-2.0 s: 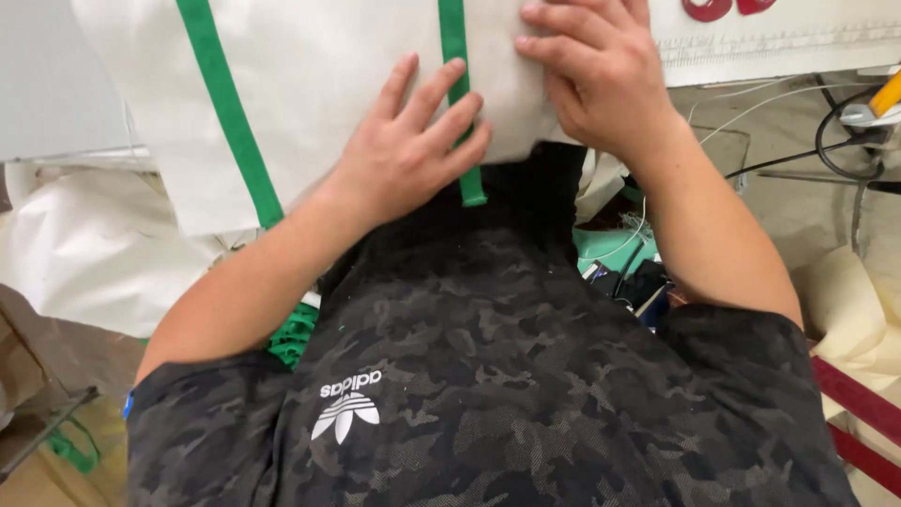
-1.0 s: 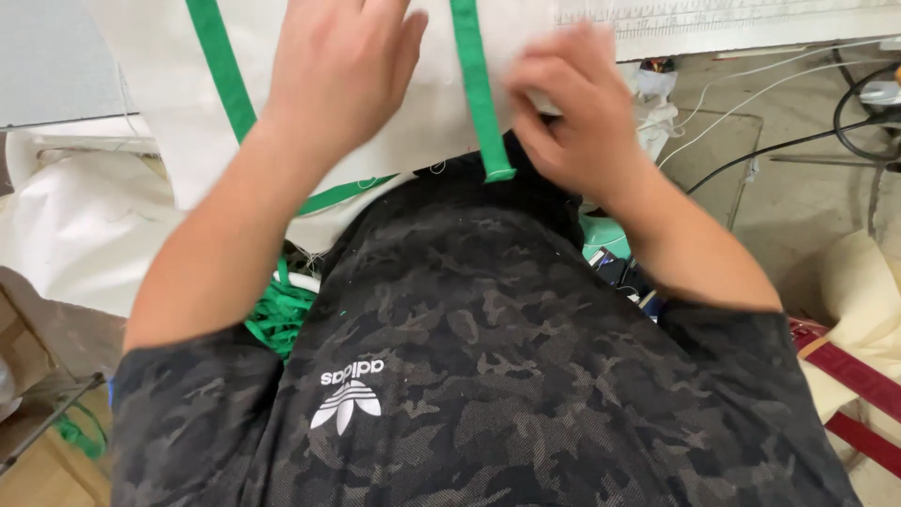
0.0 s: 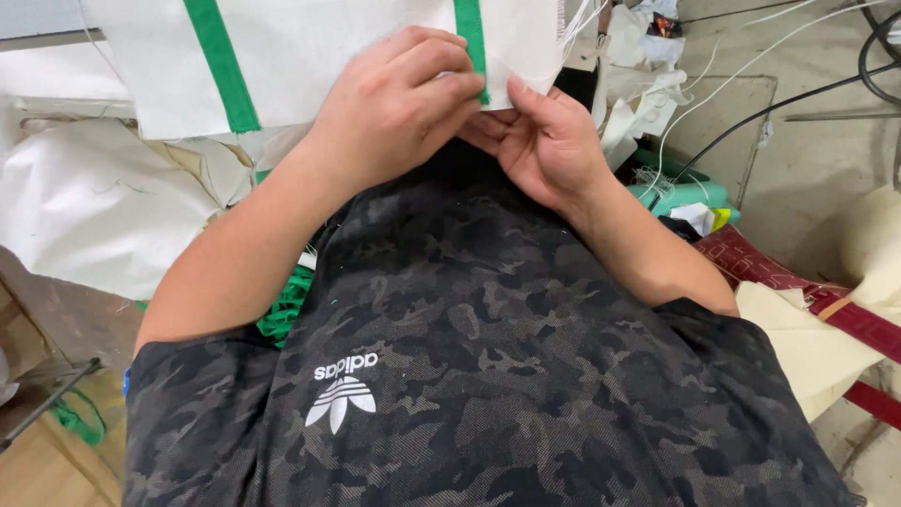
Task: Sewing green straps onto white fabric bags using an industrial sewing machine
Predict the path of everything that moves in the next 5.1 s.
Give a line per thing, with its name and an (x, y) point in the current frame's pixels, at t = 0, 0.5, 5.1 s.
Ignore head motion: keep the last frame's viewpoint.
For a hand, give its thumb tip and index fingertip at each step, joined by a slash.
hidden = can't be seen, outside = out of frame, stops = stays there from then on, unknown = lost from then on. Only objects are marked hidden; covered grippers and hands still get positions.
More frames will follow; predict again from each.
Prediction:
white fabric bag panel with green straps: (324, 42) (329, 43) outside
right hand: (513, 83)/(482, 65) (522, 83)/(478, 71) (510, 7)/outside

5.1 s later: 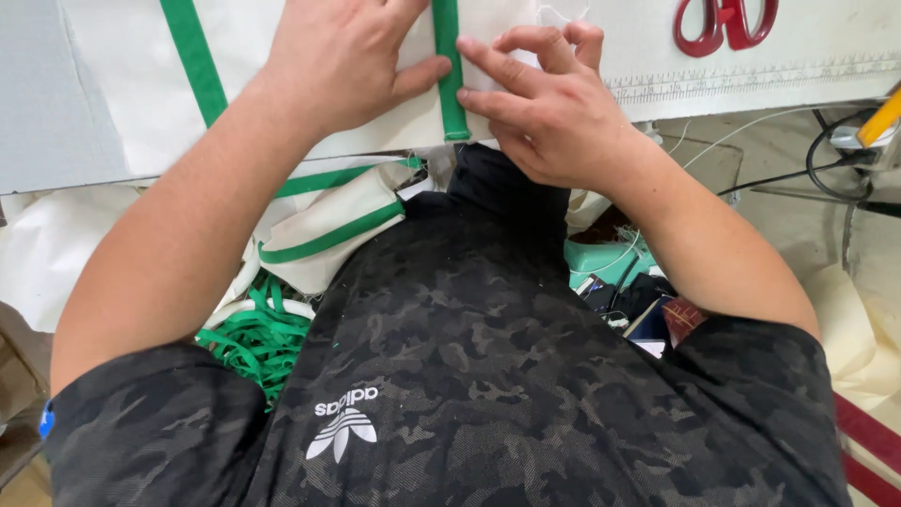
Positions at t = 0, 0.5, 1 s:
white fabric bag panel with green straps: (282, 49) (270, 36) (271, 54)
right hand: (493, 109)/(465, 102) (494, 94)/(459, 87) (504, 76)/(455, 56)

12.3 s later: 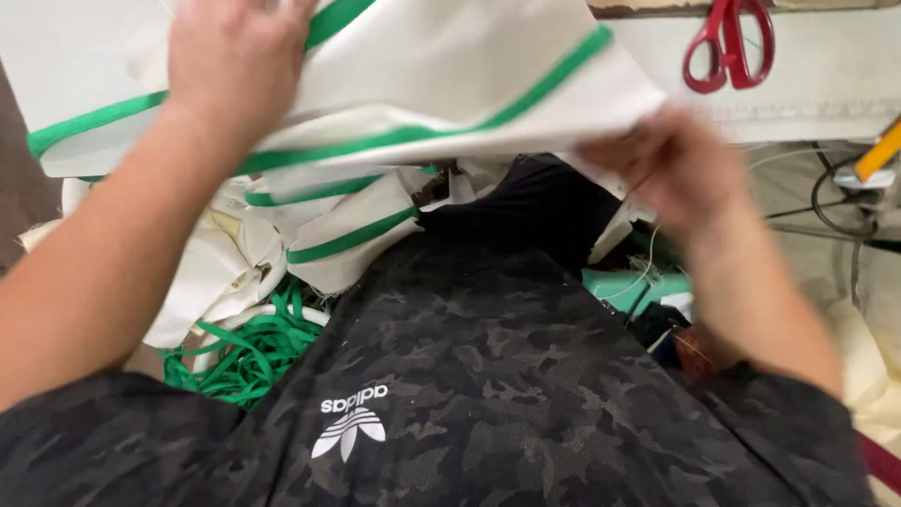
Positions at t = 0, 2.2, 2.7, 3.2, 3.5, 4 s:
white fabric bag panel with green straps: (394, 77) (582, 111) (579, 102) (582, 93) (579, 100) (583, 81)
right hand: (641, 117)/(621, 92) (498, 115)/(493, 18) (494, 102)/outside (488, 112)/(491, 28) (485, 143)/(487, 61) (493, 108)/(492, 20)

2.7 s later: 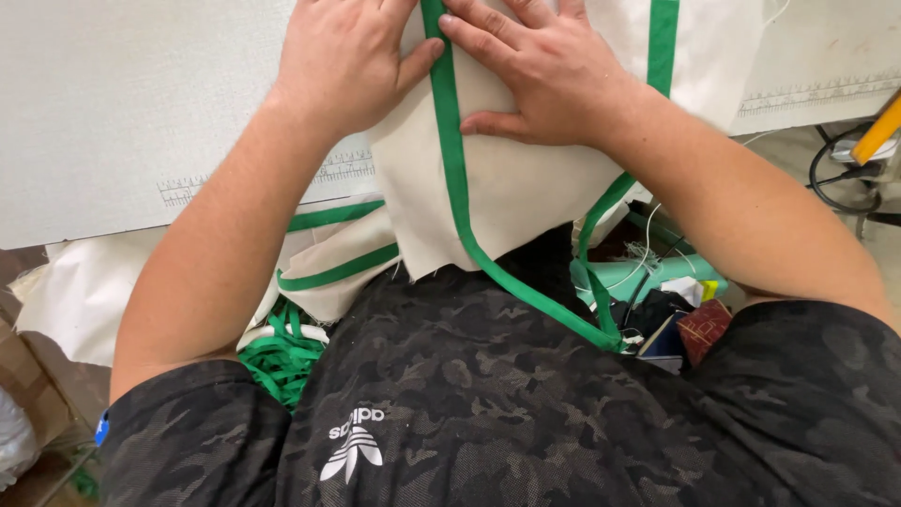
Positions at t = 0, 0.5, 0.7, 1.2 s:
white fabric bag panel with green straps: (549, 120) (551, 110) (549, 119) (551, 98)
right hand: (460, 128)/(443, 18) (454, 139)/(447, 51) (455, 172)/(447, 86) (459, 134)/(447, 43)

